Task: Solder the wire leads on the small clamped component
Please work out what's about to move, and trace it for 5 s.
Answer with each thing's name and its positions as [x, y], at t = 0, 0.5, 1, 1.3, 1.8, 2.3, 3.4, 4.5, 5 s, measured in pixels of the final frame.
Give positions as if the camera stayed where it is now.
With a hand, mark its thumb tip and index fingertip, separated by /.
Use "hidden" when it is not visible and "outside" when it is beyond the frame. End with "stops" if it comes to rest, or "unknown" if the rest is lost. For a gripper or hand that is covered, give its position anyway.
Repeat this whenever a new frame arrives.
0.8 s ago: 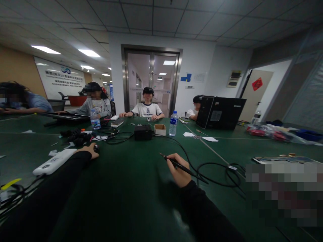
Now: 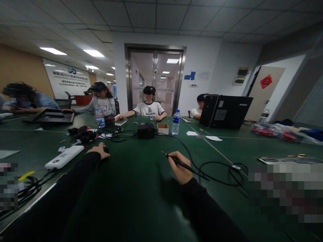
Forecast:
black cylindrical motor component with metal tip: [105, 150] [153, 163] [154, 171] [155, 170] [154, 169] stops
left hand: [109, 154]/[103, 146] [158, 167]/[150, 152] [157, 153]/[150, 151] [153, 153]/[155, 155] [154, 154]/[154, 150] stops
right hand: [170, 157]/[169, 157] [171, 157]/[170, 157] [171, 157]/[169, 157] [170, 157]/[169, 157] [166, 159]/[164, 159] stops

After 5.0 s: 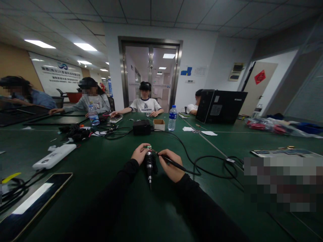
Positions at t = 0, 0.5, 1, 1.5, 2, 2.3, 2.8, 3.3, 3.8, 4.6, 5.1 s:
black corded soldering iron: [174, 163] [179, 155] [178, 155] [179, 155] [179, 156] [178, 156] [178, 157] [177, 157] [177, 156] [178, 155] [174, 157]
black cylindrical motor component with metal tip: [150, 164] [150, 164] [150, 166] [150, 161] [118, 150] [99, 146] [84, 147] [109, 150] [135, 153] [151, 162] [151, 162]
left hand: [149, 149]/[150, 146] [147, 149]/[150, 146] [148, 152]/[147, 147] [157, 169]/[153, 150] [119, 153]/[120, 143] [101, 149]/[99, 140] [87, 149]/[84, 142] unknown
right hand: [161, 157]/[158, 156] [170, 150]/[169, 150] [169, 151]/[168, 151] [170, 150]/[169, 150] [169, 150]/[168, 151] [168, 151]/[167, 151] [168, 151]/[167, 152] [168, 152]/[166, 152] [168, 151]/[167, 151] [169, 150]/[168, 150] [165, 152]/[164, 151]

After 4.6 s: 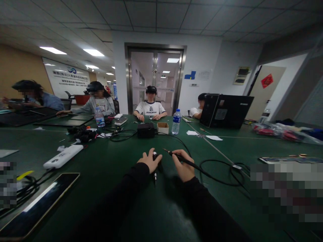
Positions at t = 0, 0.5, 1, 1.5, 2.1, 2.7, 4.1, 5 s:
black corded soldering iron: [183, 159] [179, 161] [177, 162] [175, 164] [175, 163] [176, 164] [178, 162] [182, 160]
left hand: [161, 155]/[153, 149] [155, 151]/[156, 149] [155, 151]/[156, 147] [154, 151]/[156, 146] [155, 151]/[155, 146] [155, 151]/[155, 146] [154, 151]/[153, 149] [158, 170]/[159, 153]
right hand: [174, 154]/[173, 154] [170, 155]/[169, 155] [167, 155]/[165, 155] [165, 157]/[162, 156] [165, 157]/[163, 156] [166, 157]/[164, 156] [169, 156]/[166, 155] [172, 154]/[171, 153]

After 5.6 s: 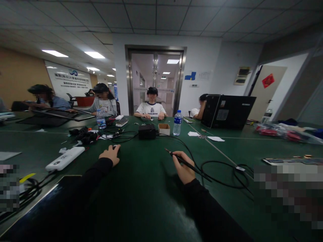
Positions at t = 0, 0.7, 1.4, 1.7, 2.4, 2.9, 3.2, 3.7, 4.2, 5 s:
black corded soldering iron: [184, 162] [184, 162] [183, 162] [183, 162] [183, 162] [184, 163] [183, 163] [183, 162] [182, 164] [178, 166]
black cylindrical motor component with metal tip: [115, 149] [98, 150] [143, 158] [158, 162] [159, 164] [158, 165] stops
left hand: [117, 159]/[120, 146] [99, 156]/[98, 145] [144, 165]/[145, 151] [161, 171]/[160, 155] [163, 172]/[159, 155] [163, 173]/[157, 154] [163, 172]/[158, 156] [159, 150]/[153, 150] [157, 151]/[159, 152] [158, 153]/[158, 148]
right hand: [174, 156]/[173, 155] [174, 156]/[172, 155] [174, 156]/[172, 155] [174, 156]/[172, 155] [173, 156]/[171, 155] [173, 156]/[172, 155] [173, 156]/[172, 155] [174, 156]/[172, 155] [172, 157]/[169, 156] [168, 160]/[165, 158]

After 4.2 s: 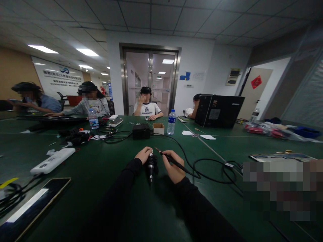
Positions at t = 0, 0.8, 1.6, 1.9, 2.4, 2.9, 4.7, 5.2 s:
left hand: [151, 150]/[152, 151] [151, 151]/[151, 147] [151, 152]/[151, 147] [152, 151]/[151, 147] [151, 152]/[151, 147] [151, 152]/[151, 147] [193, 188]/[201, 195] unknown

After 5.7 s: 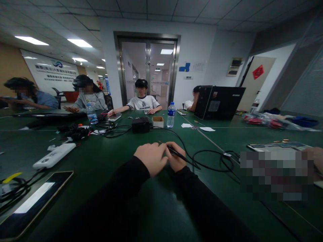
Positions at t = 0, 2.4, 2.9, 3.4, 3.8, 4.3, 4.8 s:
black cylindrical motor component with metal tip: hidden [85, 146] [119, 146] [148, 152] [151, 157] stops
left hand: [168, 159]/[167, 153] [89, 148]/[82, 142] [124, 150]/[118, 141] [153, 154]/[145, 144] [157, 150]/[150, 146] [150, 140]/[150, 148] [149, 145]/[150, 142]

